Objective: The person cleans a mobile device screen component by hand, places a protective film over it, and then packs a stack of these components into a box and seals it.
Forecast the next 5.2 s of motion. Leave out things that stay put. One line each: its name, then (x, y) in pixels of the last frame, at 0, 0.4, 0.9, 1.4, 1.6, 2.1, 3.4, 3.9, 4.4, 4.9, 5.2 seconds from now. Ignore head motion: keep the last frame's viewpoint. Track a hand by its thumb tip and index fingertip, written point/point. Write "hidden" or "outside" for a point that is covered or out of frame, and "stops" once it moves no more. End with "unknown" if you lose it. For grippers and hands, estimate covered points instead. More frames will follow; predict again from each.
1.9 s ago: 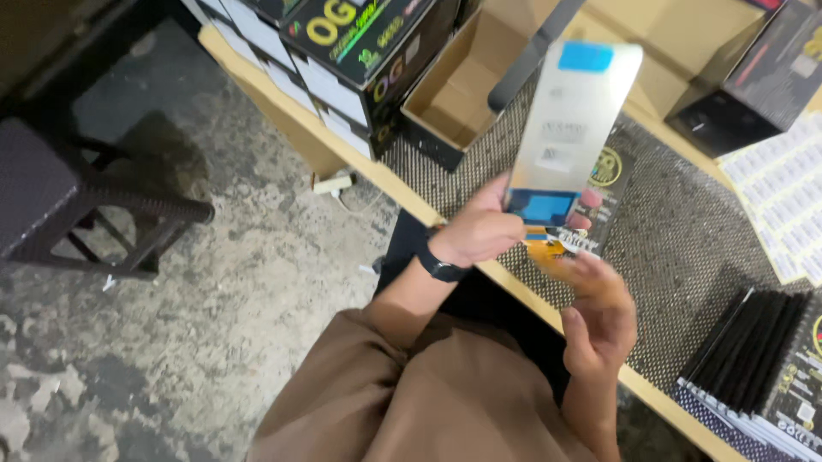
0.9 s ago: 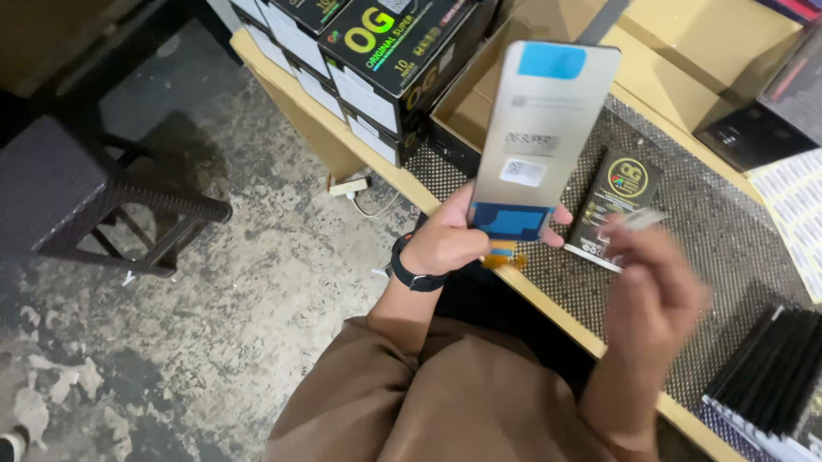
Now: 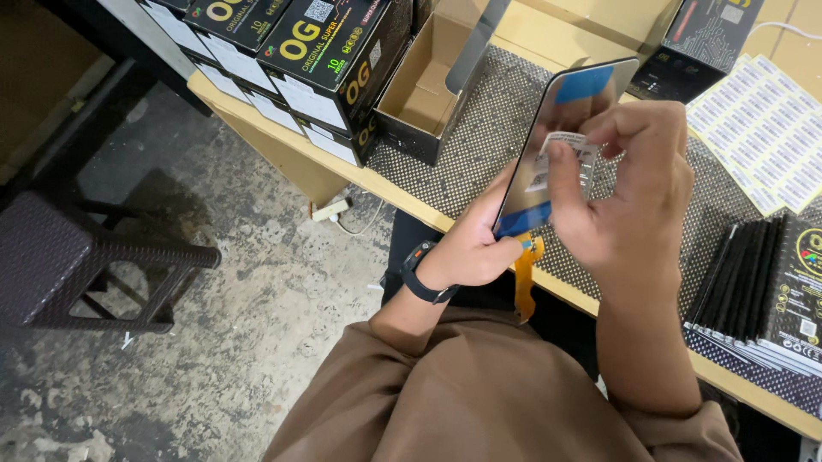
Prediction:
phone screen with orange flex cable: (555, 144) (558, 146) (581, 168) (574, 151) (549, 131) (566, 132) (569, 134) (693, 223) (731, 226) (764, 224) (767, 221)
small white barcode sticker: (565, 144) (555, 140) (579, 147) (576, 133) (550, 114) (568, 118) hidden hidden hidden hidden hidden
black OG protective sleeve: (569, 166) (569, 166) (569, 166) (569, 166) (569, 166) (569, 166) (569, 166) (569, 166) (557, 206) (585, 220) (591, 216)
left hand: (526, 235)/(551, 168) (525, 234)/(561, 184) (529, 249)/(574, 210) (542, 227)/(580, 187) (527, 208)/(555, 160) (549, 223)/(573, 165) (554, 203)/(570, 142) (622, 253)/(633, 191) (557, 249)/(556, 225) (580, 262)/(618, 187) (592, 258)/(636, 196)
right hand: (562, 149)/(598, 146) (572, 125)/(686, 86) (581, 120)/(762, 46) (630, 174)/(717, 127) (588, 251)/(612, 180) (642, 291)/(632, 204) (595, 257)/(610, 203) (668, 252)/(684, 233) (702, 253)/(726, 241) (731, 258)/(762, 233) (735, 255)/(765, 222)

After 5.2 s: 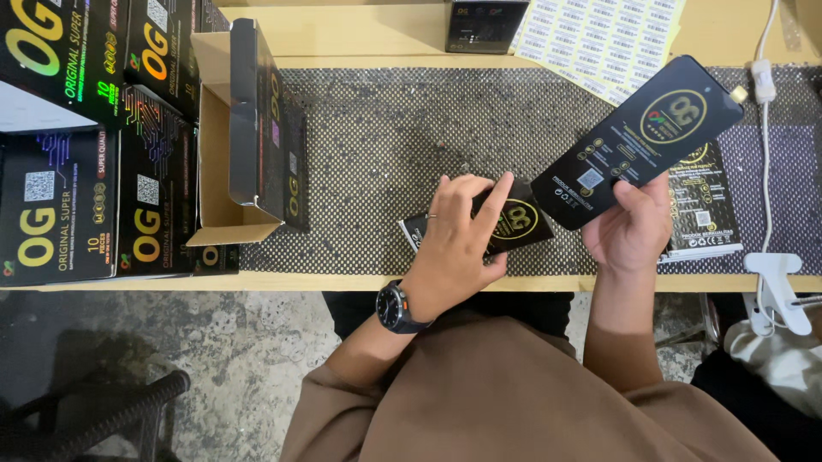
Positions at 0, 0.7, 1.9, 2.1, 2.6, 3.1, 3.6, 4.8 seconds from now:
phone screen with orange flex cable: (637, 144) (656, 146) (554, 172) hidden hidden hidden hidden hidden
black OG protective sleeve: (480, 222) (494, 216) (484, 211) (492, 200) (667, 158) (719, 165) (692, 173) hidden
stack of black sleeved screens: (697, 205) (697, 205) (697, 205) (697, 205) (697, 205) (697, 205) (660, 185) (469, 165)
left hand: (505, 253)/(510, 186) (517, 252)/(520, 181) (534, 237)/(495, 154) (536, 234)/(485, 142) (592, 235)/(587, 173) (661, 242)/(646, 180) (672, 238)/(620, 179) (434, 231)/(400, 150)
right hand: (624, 190)/(636, 143) (630, 194)/(654, 152) (568, 218)/(581, 148) (528, 246)/(538, 187) (658, 228)/(694, 164) (704, 208)/(720, 161) (695, 206)/(689, 185) (477, 218)/(477, 185)

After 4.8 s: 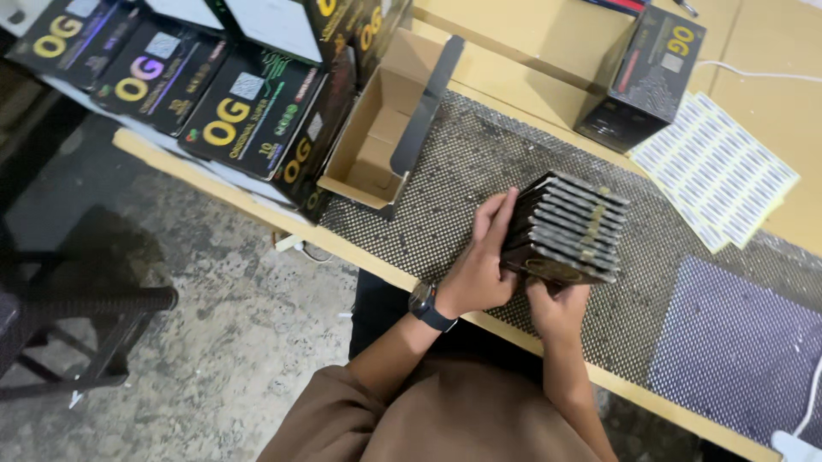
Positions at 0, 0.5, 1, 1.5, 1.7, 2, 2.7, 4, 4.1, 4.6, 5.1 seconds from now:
stack of black sleeved screens: (565, 231) (548, 232) (547, 228) (548, 226) (550, 225) (550, 223) (547, 225) (547, 226) (547, 228) (559, 226) (564, 215)
left hand: (504, 272)/(517, 191) (503, 274)/(501, 197) (505, 276)/(500, 198) (499, 274)/(500, 197) (501, 272)/(500, 196) (504, 274)/(501, 198) (501, 278)/(498, 200) (504, 278)/(498, 200) (502, 277)/(498, 200) (512, 272)/(503, 202) (503, 259)/(499, 192)
right hand: (534, 280)/(548, 251) (526, 285)/(540, 252) (518, 283)/(531, 249) (520, 289)/(530, 255) (523, 290)/(533, 257) (531, 285)/(557, 246) (564, 321)/(594, 272) (625, 309)/(635, 259) (632, 299)/(636, 249) (562, 298)/(604, 223) (532, 269)/(538, 227)

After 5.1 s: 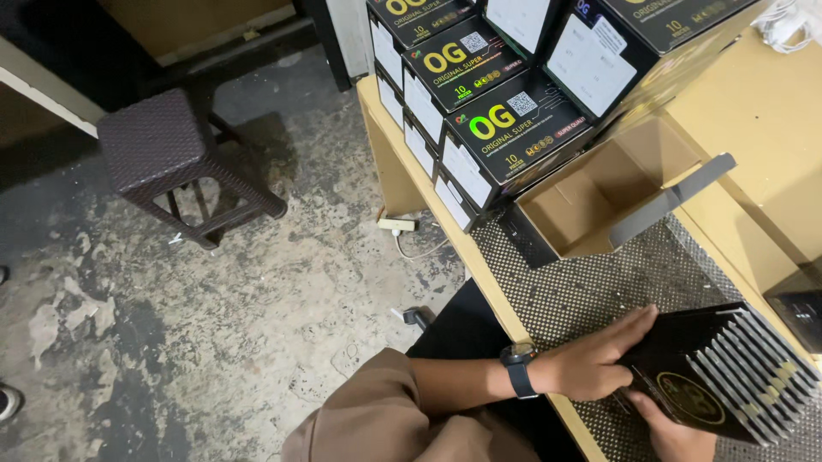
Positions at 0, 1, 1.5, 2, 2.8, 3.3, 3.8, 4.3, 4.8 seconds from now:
stack of black sleeved screens: (713, 375) (725, 389) outside outside outside (776, 436) (733, 377) (736, 373) (703, 336)
black OG cardboard box with flip lid: (604, 199) (619, 209) (699, 295) (715, 349) (701, 316) (721, 339) (726, 342) (718, 349) (664, 318)
left hand: (627, 376)/(659, 313) (560, 260)/(571, 266) (783, 401)/outside (637, 283)/(639, 252) (645, 273)/(663, 235) (698, 340)/(715, 298) (702, 339)/(716, 296) (725, 354)/(735, 304) (708, 337)/(725, 292)
right hand: (632, 400)/(663, 365) (663, 408)/(691, 400) outside outside outside (647, 425)/(737, 416) (635, 389)/(736, 372) (628, 387)/(721, 359) (613, 359)/(718, 331)

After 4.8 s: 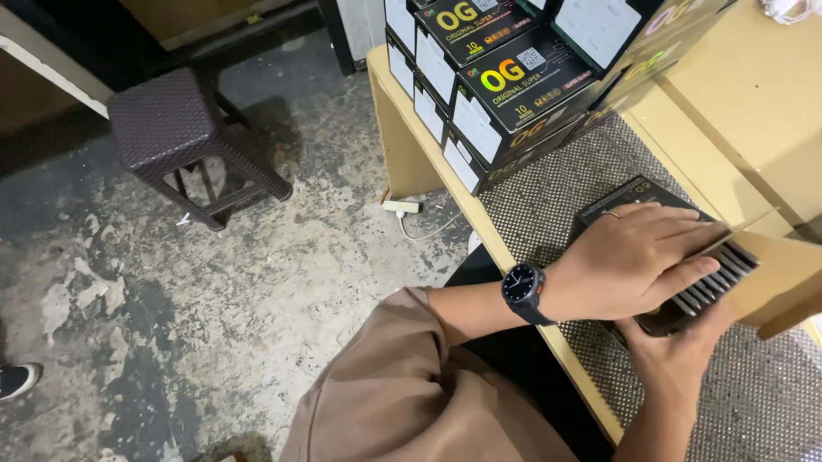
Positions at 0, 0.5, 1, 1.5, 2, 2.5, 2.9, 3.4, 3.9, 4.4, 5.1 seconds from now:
stack of black sleeved screens: (704, 285) (650, 254) (634, 274) (652, 300) (653, 300) (662, 306) (662, 306) (662, 306) (662, 306) (662, 306) hidden
black OG cardboard box with flip lid: (668, 263) (671, 266) (662, 287) (669, 295) (669, 296) (674, 293) (675, 297) (687, 296) (699, 300) (665, 299) (648, 291)
left hand: (708, 276)/(725, 236) (616, 202)/(626, 212) (597, 229)/(608, 244) (609, 263)/(613, 218) (604, 265)/(619, 224) (608, 260)/(617, 213) (607, 258)/(632, 224) (604, 258)/(625, 222) (613, 266)/(641, 247) (608, 276)/(623, 267) (616, 266)/(613, 232)
right hand: (618, 312)/(717, 281) (607, 299)/(708, 247) (595, 314)/(679, 270) (572, 315)/(643, 269) (574, 317)/(644, 269) (571, 312)/(650, 268) (573, 314)/(642, 264) (566, 307)/(636, 255) (576, 312)/(634, 263) (748, 368)/(782, 366) (681, 369)/(710, 337)

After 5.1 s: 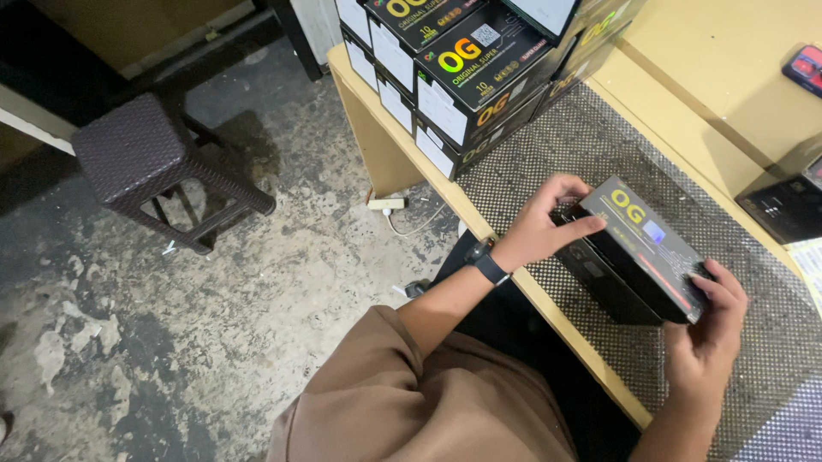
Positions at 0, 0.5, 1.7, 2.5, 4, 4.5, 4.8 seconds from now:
black OG cardboard box with flip lid: (632, 254) (636, 255) (653, 253) (791, 104) outside (798, 121) (798, 121)
left hand: (598, 234)/(591, 201) (585, 242)/(597, 220) (574, 250)/(565, 217) (743, 136)/(716, 97) (758, 137)/(774, 113) (712, 207)/(684, 180) (617, 211)/(615, 199)
right hand: (673, 326)/(697, 290) (660, 322)/(677, 293) (627, 328)/(690, 285) (675, 202)/(753, 166) (698, 226)/(732, 202) (676, 232)/(682, 211) (627, 216)/(622, 199)

